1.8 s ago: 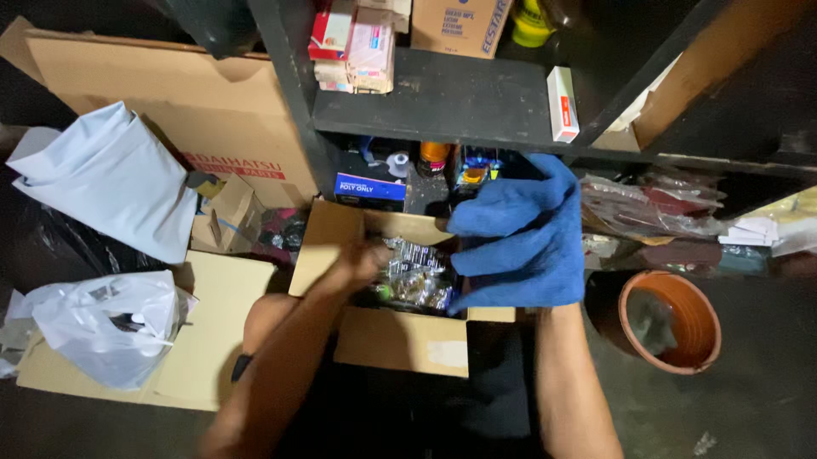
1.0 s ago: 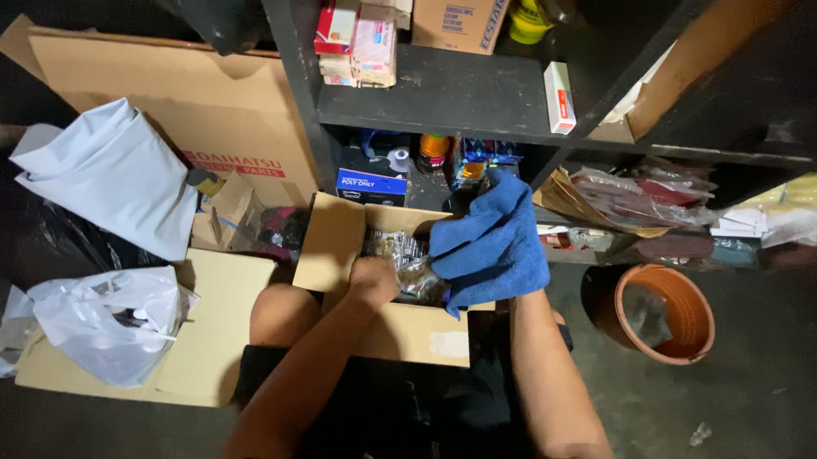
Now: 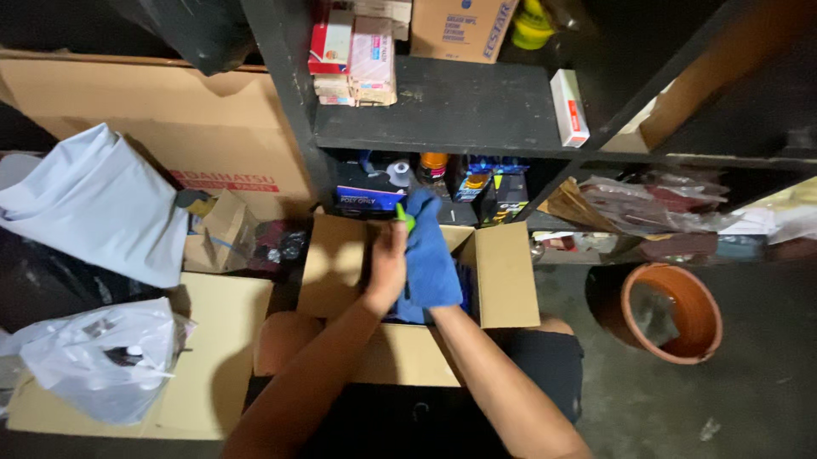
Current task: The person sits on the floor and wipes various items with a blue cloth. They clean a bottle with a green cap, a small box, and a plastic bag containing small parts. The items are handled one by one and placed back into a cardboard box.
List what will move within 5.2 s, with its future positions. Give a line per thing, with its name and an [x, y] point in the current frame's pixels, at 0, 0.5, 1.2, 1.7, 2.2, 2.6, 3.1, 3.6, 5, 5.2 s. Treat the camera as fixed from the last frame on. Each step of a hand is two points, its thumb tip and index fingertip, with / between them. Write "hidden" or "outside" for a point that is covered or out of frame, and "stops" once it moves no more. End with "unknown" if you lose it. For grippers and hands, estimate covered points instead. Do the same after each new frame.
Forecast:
blue cloth: [426, 258] [426, 238] [430, 262] [435, 244] [433, 247] [451, 229] [464, 270] [422, 284] [457, 245] [461, 240]
orange bottle with green cap: [403, 229] [389, 210] [402, 238] [405, 265] [408, 287] [438, 327] [397, 246] [392, 228] [418, 258] [413, 261]
left hand: [398, 226]/[410, 225] [396, 232]/[394, 223] [395, 232]/[407, 232] [405, 240]/[399, 217] [395, 234]/[385, 210] [433, 246]/[431, 231] [368, 192]/[365, 178] [398, 215]/[390, 208] [441, 264]/[424, 216] [434, 271]/[426, 227]
right hand: [406, 224]/[414, 195] [385, 218]/[399, 194] [385, 247]/[392, 224] [401, 211]/[417, 179] [395, 227]/[397, 212] [426, 176]/[438, 166] [419, 239]/[427, 214] [390, 252]/[403, 226] [408, 219]/[396, 191] [409, 231]/[397, 210]

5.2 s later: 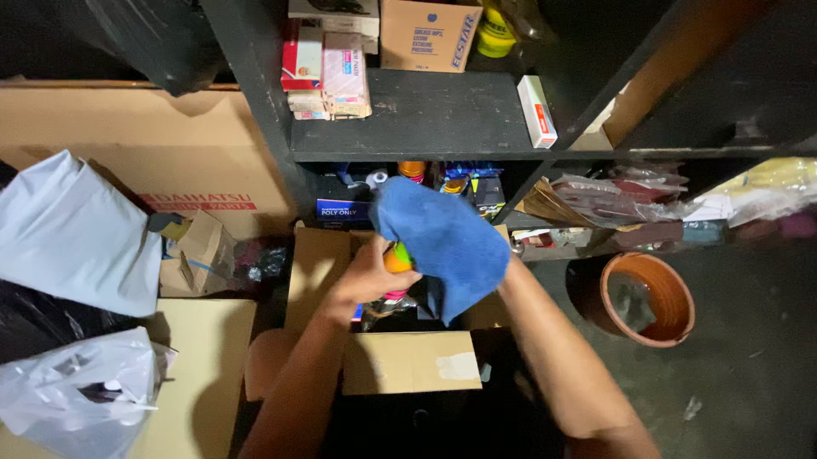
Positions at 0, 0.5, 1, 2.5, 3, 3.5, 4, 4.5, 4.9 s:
blue cloth: [442, 242] [440, 268] [446, 262] [424, 255] [446, 251] [419, 261] [469, 250] [444, 256] [415, 253]
orange bottle with green cap: [397, 268] [391, 289] [400, 268] hidden [397, 272] [399, 266] [401, 260] [411, 274] [408, 286]
left hand: [418, 276]/[407, 234] [418, 293]/[422, 252] [403, 268]/[411, 215] [403, 262]/[376, 206] [431, 260]/[381, 196] [419, 263]/[372, 209] [417, 263]/[375, 204] [426, 278]/[400, 207] [423, 277]/[418, 253]
right hand: [391, 237]/[378, 218] [407, 265]/[399, 254] [405, 247]/[397, 236] [395, 230]/[405, 211] [413, 220]/[419, 203] [378, 245]/[377, 227] [455, 213]/[451, 202] [453, 204]/[460, 206] [407, 254]/[413, 236]

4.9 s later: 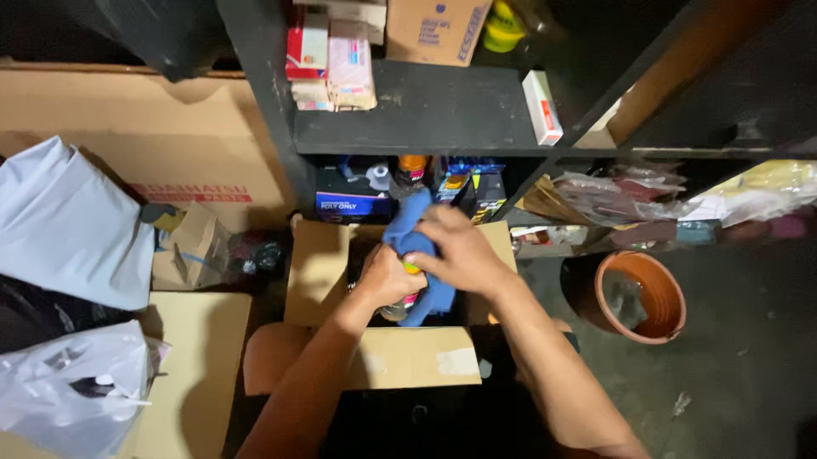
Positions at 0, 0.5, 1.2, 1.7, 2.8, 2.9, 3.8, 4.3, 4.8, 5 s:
blue cloth: [416, 249] [423, 287] [430, 296] [409, 281] [399, 272] [388, 283] [374, 285] [376, 282] [376, 296] [359, 266]
orange bottle with green cap: [407, 280] [404, 263] [406, 263] [394, 247] [385, 220] [385, 218] [374, 206] [376, 202] [371, 216] [375, 212]
left hand: [422, 272]/[418, 247] [410, 263]/[398, 202] [405, 263]/[404, 205] [402, 240]/[373, 190] [382, 235]/[393, 215] [381, 235]/[393, 217] [379, 239]/[392, 229] [380, 245]/[388, 232] [378, 235]/[383, 220] [382, 237]/[387, 221]
right hand: [408, 250]/[414, 231] [404, 244]/[417, 237] [414, 256]/[423, 247] [438, 225]/[420, 226] [385, 250]/[391, 208] [378, 292]/[375, 251] [369, 269]/[381, 224] [372, 263]/[391, 218] [383, 218]/[394, 203] [392, 195]/[391, 184]

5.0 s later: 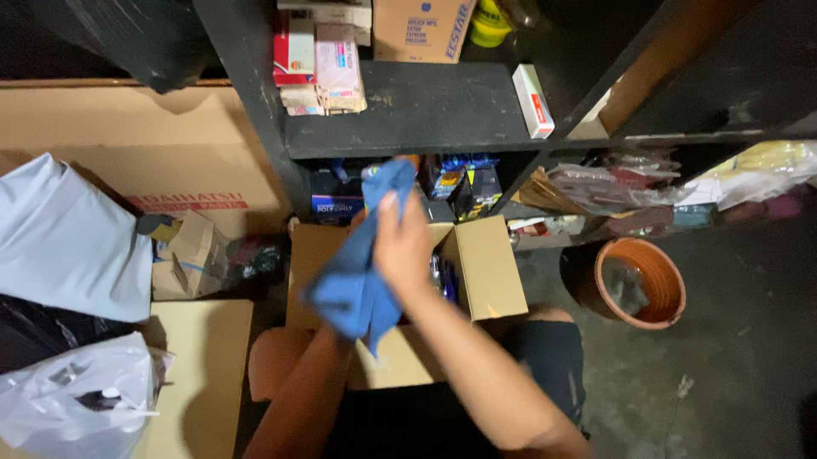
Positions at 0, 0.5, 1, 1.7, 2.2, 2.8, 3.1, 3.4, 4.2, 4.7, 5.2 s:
blue cloth: [360, 268] [379, 253] [390, 285] [368, 286] [390, 273] [398, 279] [401, 262] [400, 285] [408, 272] [403, 276] [396, 280]
orange bottle with green cap: [374, 212] [384, 201] [377, 226] [371, 213] [389, 224] [378, 226] [387, 227] [382, 225] [391, 226] [395, 226] [370, 211]
left hand: [381, 238]/[386, 221] [388, 240]/[391, 222] [382, 234]/[379, 214] [387, 236]/[392, 224] [393, 241]/[404, 234] [356, 221]/[382, 219] [396, 244]/[397, 224] [375, 223]/[381, 215] [406, 238]/[397, 218] [406, 239]/[398, 217] [351, 203]/[366, 190]
right hand: [390, 195]/[389, 185] [402, 179]/[381, 200] [413, 221]/[404, 228] [394, 234]/[403, 204] [420, 209]/[415, 202] [413, 266]/[419, 240] [421, 222]/[421, 200] [419, 258]/[418, 235] [417, 214]/[414, 207] [421, 210]/[422, 198] [402, 260]/[403, 241]

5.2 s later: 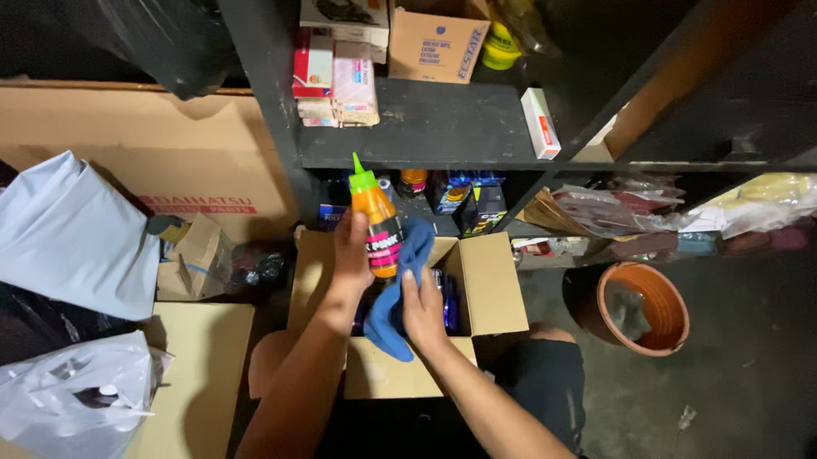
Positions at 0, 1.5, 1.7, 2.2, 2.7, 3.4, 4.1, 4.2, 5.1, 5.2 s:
blue cloth: [398, 291] [441, 232] [433, 273] [415, 248] [396, 310] [439, 237] [412, 241] [419, 253] [408, 270] [405, 262]
orange bottle with green cap: [375, 222] [417, 255] [399, 238] [384, 232] [380, 244] [420, 270] [412, 279] [412, 295] [376, 230] [379, 230]
left hand: [358, 214]/[373, 202] [437, 270]/[421, 234] [412, 243]/[402, 227] [393, 239]/[395, 228] [363, 229]/[376, 220] [440, 278]/[418, 244] [427, 289]/[427, 245] [425, 291]/[422, 240] [379, 229]/[388, 232] [389, 232]/[389, 235]
right hand: [405, 272]/[407, 253] [447, 252]/[431, 242] [416, 280]/[426, 249] [398, 257]/[414, 225] [421, 252]/[398, 250] [480, 225]/[440, 221] [431, 230]/[423, 216] [437, 228]/[421, 220] [399, 284]/[417, 253] [404, 276]/[415, 248]

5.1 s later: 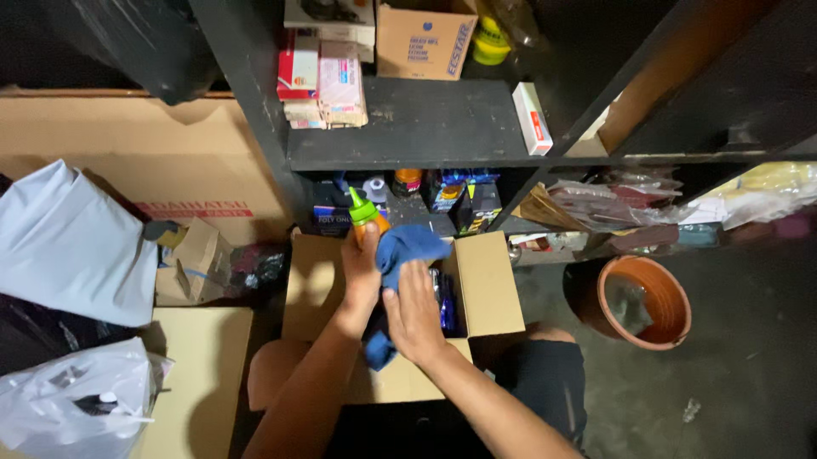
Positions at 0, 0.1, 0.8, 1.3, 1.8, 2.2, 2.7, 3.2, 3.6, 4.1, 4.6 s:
blue cloth: [401, 265] [398, 258] [399, 317] [407, 245] [399, 245] [397, 317] [407, 256] [387, 269] [413, 314] [439, 269] [439, 261]
orange bottle with green cap: [369, 226] [372, 226] [398, 253] [387, 237] [370, 231] [406, 253] [384, 240] [376, 253] [409, 245] [422, 191] [415, 182]
left hand: [372, 225]/[381, 228] [382, 228]/[383, 231] [428, 259]/[397, 230] [369, 232]/[378, 229] [378, 231]/[372, 225] [428, 262]/[410, 234] [376, 228]/[373, 219] [380, 239]/[379, 238] [411, 242]/[398, 223] [441, 204]/[421, 168] [431, 194]/[410, 167]
right hand: [392, 280]/[410, 249] [397, 271]/[408, 244] [416, 251]/[402, 248] [421, 251]/[407, 240] [406, 256]/[414, 234] [421, 256]/[400, 253] [400, 263]/[405, 240] [402, 233]/[395, 235] [433, 246]/[412, 262] [463, 223]/[456, 234] [458, 225]/[448, 233]

